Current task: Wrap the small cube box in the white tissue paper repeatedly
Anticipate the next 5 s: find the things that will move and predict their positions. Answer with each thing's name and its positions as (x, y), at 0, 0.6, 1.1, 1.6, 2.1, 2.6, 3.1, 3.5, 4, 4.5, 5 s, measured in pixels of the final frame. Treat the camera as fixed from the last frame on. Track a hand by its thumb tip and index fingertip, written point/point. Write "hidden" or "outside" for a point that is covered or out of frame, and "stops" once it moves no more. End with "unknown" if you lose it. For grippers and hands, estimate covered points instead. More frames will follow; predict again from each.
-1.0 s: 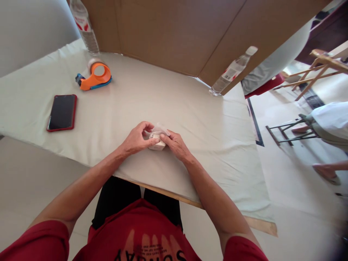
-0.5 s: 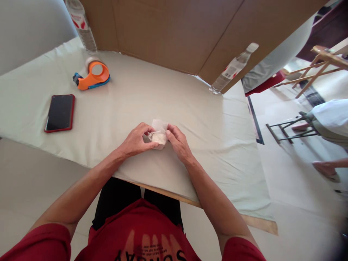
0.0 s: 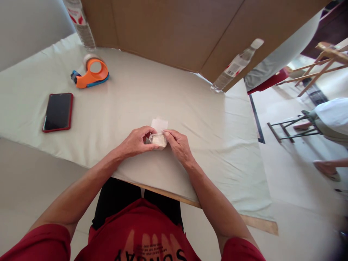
left hand: (158, 146)/(156, 136) (159, 147)/(158, 137) (158, 147)/(157, 137) (157, 144)/(157, 133) (159, 142)/(157, 124) (159, 145)/(158, 123) (159, 145)/(160, 123) (160, 141)/(159, 121) (160, 139)/(159, 123) (159, 137)/(158, 124) (159, 137)/(159, 126)
right hand: (165, 133)/(159, 134) (162, 135)/(160, 137) (159, 128)/(165, 131) (160, 131)/(158, 138) (157, 146)/(159, 126) (159, 143)/(162, 126) (162, 129)/(161, 127) (161, 127)/(162, 131) (161, 132)/(160, 136) (159, 148)/(155, 135) (157, 146)/(157, 131)

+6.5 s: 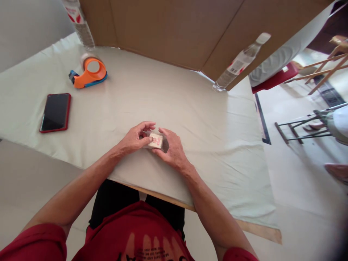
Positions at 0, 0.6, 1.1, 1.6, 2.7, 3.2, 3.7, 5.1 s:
white tissue paper: (155, 139) (155, 140) (152, 139) (154, 139) (156, 140) (154, 139) (154, 139) (158, 132)
left hand: (153, 139)/(155, 125) (153, 139)/(155, 128) (147, 129)/(147, 122) (148, 134)/(150, 125) (156, 144)/(156, 123) (154, 146)/(157, 123) (154, 147)/(160, 126) (155, 144)/(155, 119)
right hand: (153, 149)/(157, 129) (152, 149)/(154, 134) (155, 150)/(161, 126) (151, 151)/(157, 127) (156, 145)/(158, 130) (161, 145)/(159, 135) (158, 142)/(156, 141) (158, 142)/(162, 129)

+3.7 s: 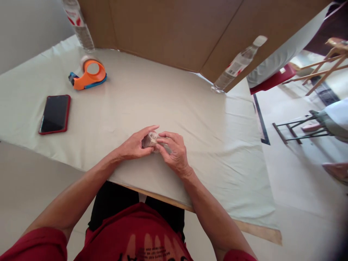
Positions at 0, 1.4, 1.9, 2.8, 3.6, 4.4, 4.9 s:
small cream cube box with red logo: (154, 141) (158, 136) (157, 140) (157, 140) (158, 140) (158, 135) (159, 136)
white tissue paper: (153, 140) (158, 134) (156, 134) (158, 133) stops
left hand: (153, 148)/(160, 127) (154, 145)/(155, 120) (150, 136)/(145, 129) (152, 137)/(152, 134) (151, 141)/(154, 134) (149, 132)/(145, 123) (138, 130)/(138, 124)
right hand: (157, 144)/(155, 142) (158, 143)/(162, 131) (159, 143)/(166, 132) (162, 139)/(162, 133) (165, 138)/(165, 138) (169, 134)/(171, 137) (177, 135)/(177, 138)

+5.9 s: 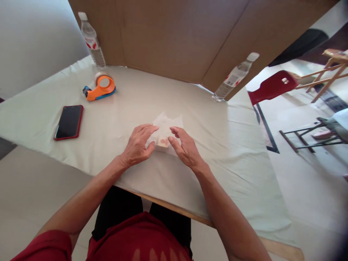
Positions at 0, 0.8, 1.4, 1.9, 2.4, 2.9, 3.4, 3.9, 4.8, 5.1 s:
small cream cube box with red logo: (162, 143) (163, 143) (207, 149) (206, 150) (206, 150) (206, 150) (205, 151) (163, 139) stops
white tissue paper: (165, 135) (164, 144) (164, 142) (162, 141) (162, 144) (163, 140) stops
left hand: (151, 141)/(159, 128) (151, 154)/(155, 142) (158, 159)/(156, 140) (157, 154)/(155, 136) (154, 147)/(157, 129) (159, 161)/(164, 145) (155, 150)/(157, 138) (156, 154)/(158, 133) stops
right hand: (171, 137)/(170, 130) (162, 150)/(161, 136) (202, 151)/(206, 139) (165, 148)/(167, 135) (165, 148)/(170, 135) (171, 145)/(171, 135) (204, 154)/(204, 143) (166, 146)/(163, 132) (165, 150)/(165, 134) (167, 148)/(165, 134)

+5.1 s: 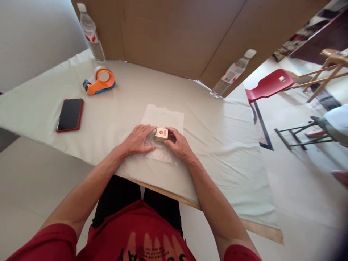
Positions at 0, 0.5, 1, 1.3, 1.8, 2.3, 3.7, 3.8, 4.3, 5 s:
white tissue paper: (162, 133) (162, 133) (160, 135) (162, 132) (164, 126) stops
left hand: (153, 147)/(157, 128) (152, 147)/(155, 132) (147, 152)/(151, 154) (151, 144)/(153, 146) (155, 133)/(155, 134) (159, 134)/(153, 134) (159, 132)/(154, 134) (159, 132)/(154, 134) (160, 132)/(154, 134) (161, 133)/(159, 130)
right hand: (165, 141)/(164, 128) (164, 141)/(164, 129) (164, 141)/(164, 129) (167, 139)/(166, 127) (168, 140)/(170, 135) (170, 133)/(171, 137) (169, 132)/(169, 134) stops

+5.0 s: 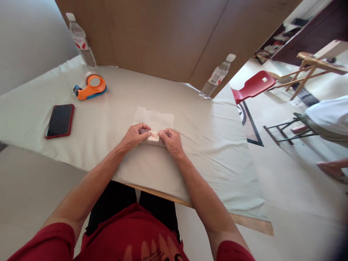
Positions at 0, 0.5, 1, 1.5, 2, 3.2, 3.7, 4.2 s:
left hand: (152, 134)/(150, 131) (152, 134)/(150, 132) (152, 134)/(150, 131) (152, 134)/(150, 132) (151, 135)/(150, 133) (135, 135)/(137, 134) (134, 136)/(130, 134) (139, 135)/(130, 137)
right hand: (159, 132)/(161, 136) (159, 132)/(161, 136) (160, 132)/(161, 136) (160, 132)/(162, 136) (165, 129)/(165, 132) (152, 142)/(149, 138) (152, 139)/(148, 138) (153, 139)/(148, 138)

